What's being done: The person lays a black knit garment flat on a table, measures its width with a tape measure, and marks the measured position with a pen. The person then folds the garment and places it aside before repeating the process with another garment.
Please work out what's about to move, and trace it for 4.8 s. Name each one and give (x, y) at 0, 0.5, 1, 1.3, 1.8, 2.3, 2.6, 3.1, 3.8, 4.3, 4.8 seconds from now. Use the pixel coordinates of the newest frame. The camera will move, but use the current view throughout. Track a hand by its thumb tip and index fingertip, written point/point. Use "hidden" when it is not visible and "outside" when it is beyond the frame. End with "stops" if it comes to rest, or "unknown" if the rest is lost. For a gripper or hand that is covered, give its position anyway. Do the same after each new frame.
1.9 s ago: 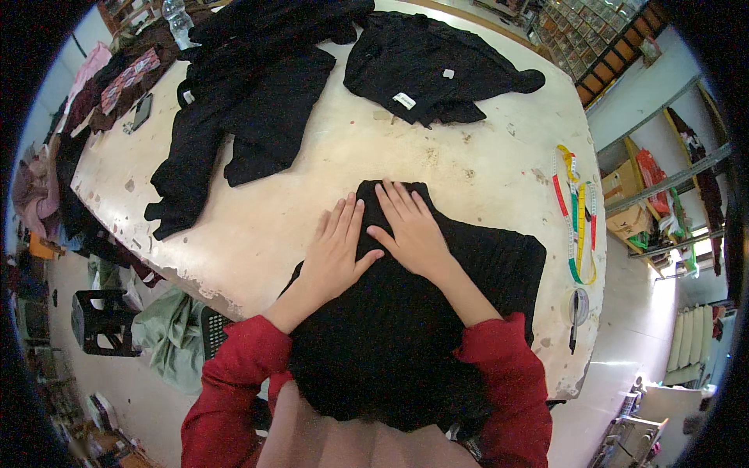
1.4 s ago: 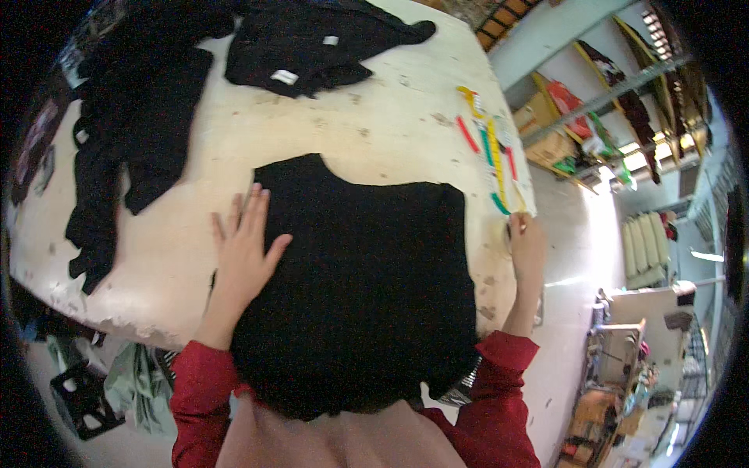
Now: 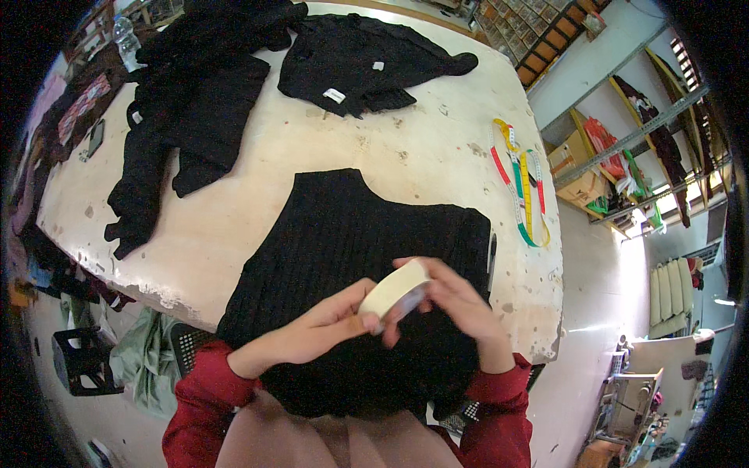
black sleeveless knit top: (351, 281) (351, 281) (351, 281) (351, 281) (351, 291) (328, 286) (328, 287) (326, 289) (374, 296) (369, 291) (327, 293)
roll of masking tape: (394, 292) (353, 290) (441, 407) (509, 304) (519, 293) (528, 282) stops
black pen: (491, 254) (491, 254) (491, 254) (491, 254) (491, 254) (491, 254) (491, 254) (491, 254) (497, 246) (528, 219) (331, 133)
small piece of masking tape: hidden hidden (541, 271) (551, 277) (426, 207) (305, 174) (305, 173) (303, 181) stops
left hand: (374, 315)/(396, 297) (375, 320)/(374, 291) (430, 428)/(452, 421) (416, 298)/(440, 256) (307, 185)/(306, 178) (301, 182)/(306, 169) (301, 178)/(304, 169) (301, 186)/(297, 171) (299, 178)/(305, 177) (302, 183)/(309, 177) (305, 184)/(310, 175)
right hand: (429, 285)/(410, 260) (383, 313)/(385, 303) (526, 277)/(533, 259) (536, 297)/(561, 281) (436, 207)/(436, 199) (308, 180)/(311, 169) (306, 182)/(310, 169) (308, 171)/(312, 173) (496, 246)/(506, 249) (532, 218)/(550, 211) (332, 120)/(316, 125)

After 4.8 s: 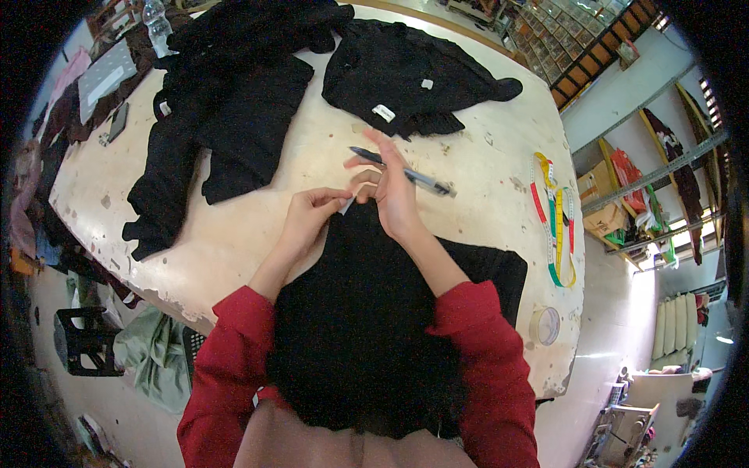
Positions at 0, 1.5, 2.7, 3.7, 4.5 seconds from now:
black sleeveless knit top: (363, 322) (380, 321) (395, 323) (416, 348) (436, 347)
black pen: (401, 171) (499, 149) (562, 318) (560, 324) (560, 324)
small piece of masking tape: (348, 204) (349, 202) (353, 204) (412, 234) (412, 234)
left hand: (347, 204)/(353, 194) (348, 205)/(337, 188) (339, 200)/(340, 190) (492, 296)/(472, 298) (494, 285)/(492, 273)
right hand: (389, 145)/(369, 146) (502, 146)/(486, 137) (567, 328)/(556, 321) (518, 309)/(508, 308) (545, 305)/(544, 301)

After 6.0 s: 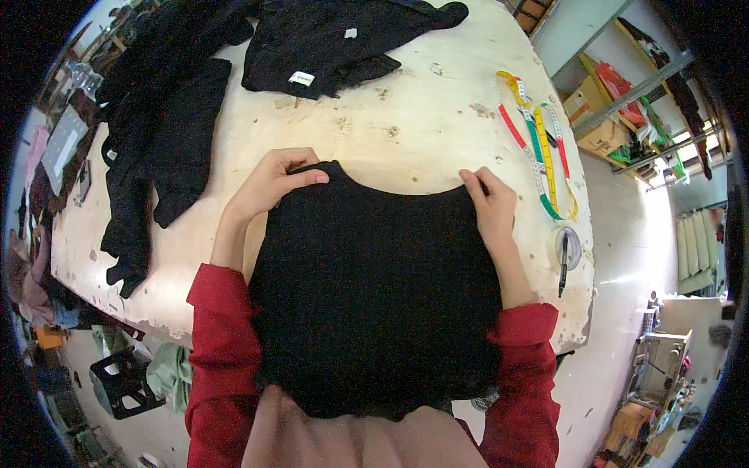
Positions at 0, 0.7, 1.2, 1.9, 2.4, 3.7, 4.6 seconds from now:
black sleeveless knit top: (374, 292) (382, 292) (360, 258) (337, 295) (321, 278) (306, 278) (303, 255)
small piece of masking tape: hidden (282, 187) (238, 80) hidden hidden (263, 372) (263, 372)
left hand: (328, 177)/(315, 183) (304, 165)/(306, 169) (251, 76)/(240, 64) (239, 271)/(225, 235) (231, 324)/(215, 298) (223, 300)/(213, 271) (263, 349)/(227, 306)
right hand: (457, 175)/(468, 187) (474, 173)/(482, 180) (503, 99)/(510, 84) (455, 263)/(467, 222) (455, 310)/(475, 265) (281, 237)/(277, 209) (355, 249)/(331, 193)

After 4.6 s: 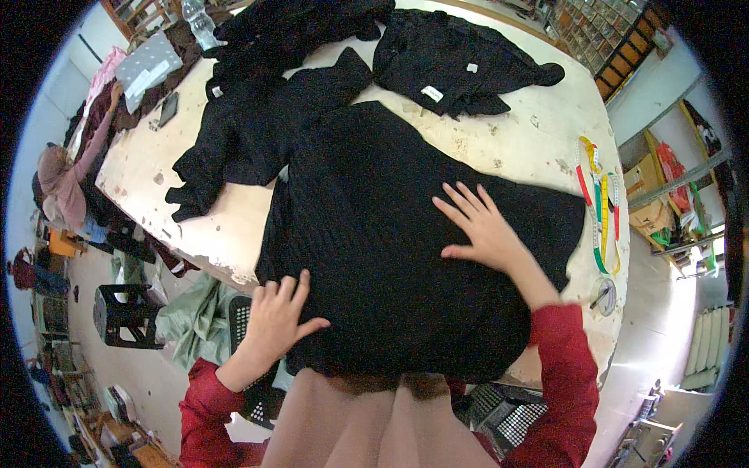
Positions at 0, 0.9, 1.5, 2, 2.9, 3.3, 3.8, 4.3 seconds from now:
black sleeveless knit top: (398, 246) (450, 210) (456, 219) (445, 235) (444, 203) (449, 246) (441, 297) (440, 290)
left hand: (327, 322)/(306, 271) (430, 167)/(436, 144) (323, 176)/(329, 157) (318, 247)/(340, 245) (289, 219)/(284, 203) (236, 188)/(237, 192) (273, 266)/(270, 263) (283, 251)/(277, 252)
right hand: (441, 255)/(434, 201) (545, 249)/(527, 245) (484, 319)/(474, 302) (514, 306)/(503, 293) (559, 259)/(567, 260) (610, 294)/(614, 297) (560, 342)/(548, 351) (554, 326)/(558, 326)

